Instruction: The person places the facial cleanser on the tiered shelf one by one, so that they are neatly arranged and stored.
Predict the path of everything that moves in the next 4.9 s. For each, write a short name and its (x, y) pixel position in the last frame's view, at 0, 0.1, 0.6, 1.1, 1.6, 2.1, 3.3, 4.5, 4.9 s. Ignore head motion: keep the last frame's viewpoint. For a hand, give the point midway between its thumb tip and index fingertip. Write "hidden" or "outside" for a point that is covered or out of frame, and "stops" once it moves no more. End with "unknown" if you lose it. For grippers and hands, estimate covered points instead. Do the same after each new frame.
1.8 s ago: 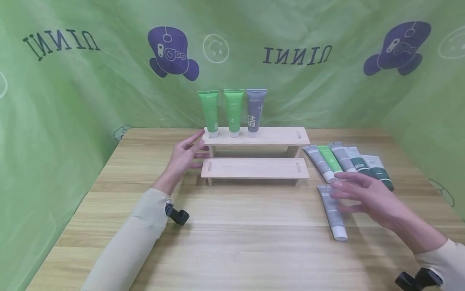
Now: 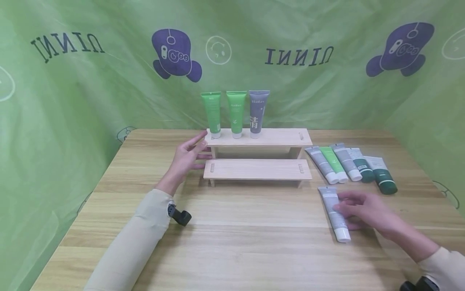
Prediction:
gray cleanser tube with white cap: (335, 213) (335, 213) (332, 213) (331, 213) (325, 205) (316, 207) (330, 213) (321, 166) (313, 141)
right hand: (339, 203) (338, 203) (331, 203) (332, 203) (329, 195) (320, 198) (330, 206) (326, 162) (317, 136)

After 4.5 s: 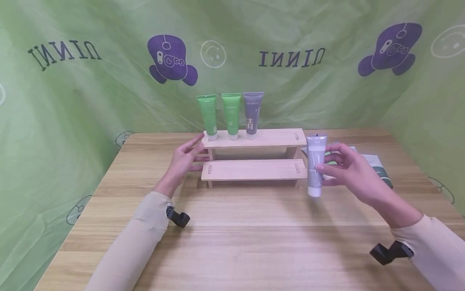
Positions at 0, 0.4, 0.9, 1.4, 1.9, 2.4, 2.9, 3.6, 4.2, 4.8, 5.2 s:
gray cleanser tube with white cap: (315, 165) (306, 140) (289, 116) (278, 113) (274, 115) stops
right hand: (320, 160) (311, 135) (292, 112) (281, 109) (276, 112) (276, 112) (283, 118) (321, 135) (375, 153) (402, 161) (393, 166)

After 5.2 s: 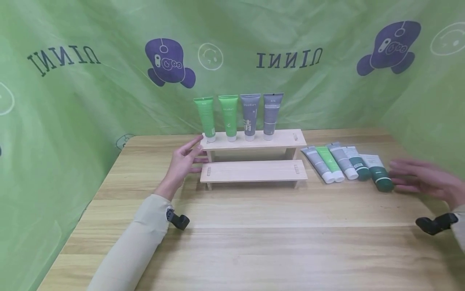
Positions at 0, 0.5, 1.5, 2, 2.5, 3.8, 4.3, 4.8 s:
white and dark green cleanser tube: (378, 172) (378, 172) (375, 172) (376, 172) hidden (309, 122) (297, 114) (295, 116)
right hand: (394, 165) (382, 171) stops

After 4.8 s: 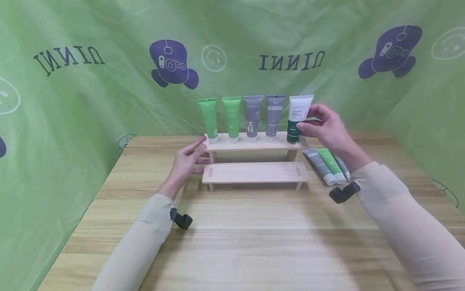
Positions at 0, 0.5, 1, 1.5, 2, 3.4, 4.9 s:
right hand: (301, 119) (301, 119) (299, 119) (302, 120) (323, 130) (373, 157) (359, 164)

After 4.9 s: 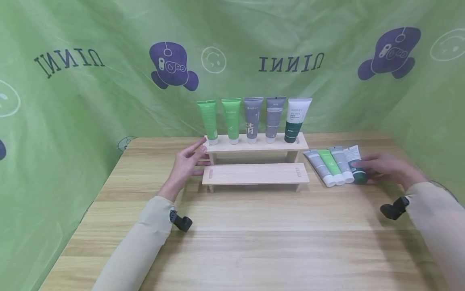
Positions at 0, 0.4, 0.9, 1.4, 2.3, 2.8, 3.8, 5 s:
white and dark green cleanser tube: (357, 164) (357, 164) (358, 165) (360, 162) (340, 157) (313, 161) (256, 164) (220, 160)
right hand: (359, 165) (358, 165) (361, 165) (366, 162) (345, 159) (315, 164) (257, 166) (220, 162)

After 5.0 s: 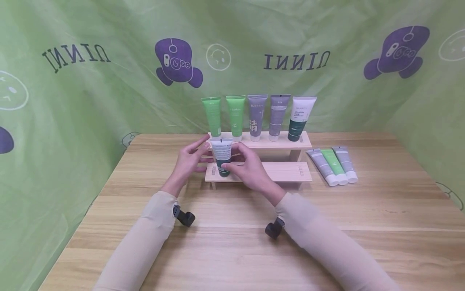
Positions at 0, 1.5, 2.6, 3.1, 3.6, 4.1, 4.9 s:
right hand: (224, 159) (238, 162) (329, 166) (357, 167) (361, 160) (355, 158) (350, 160)

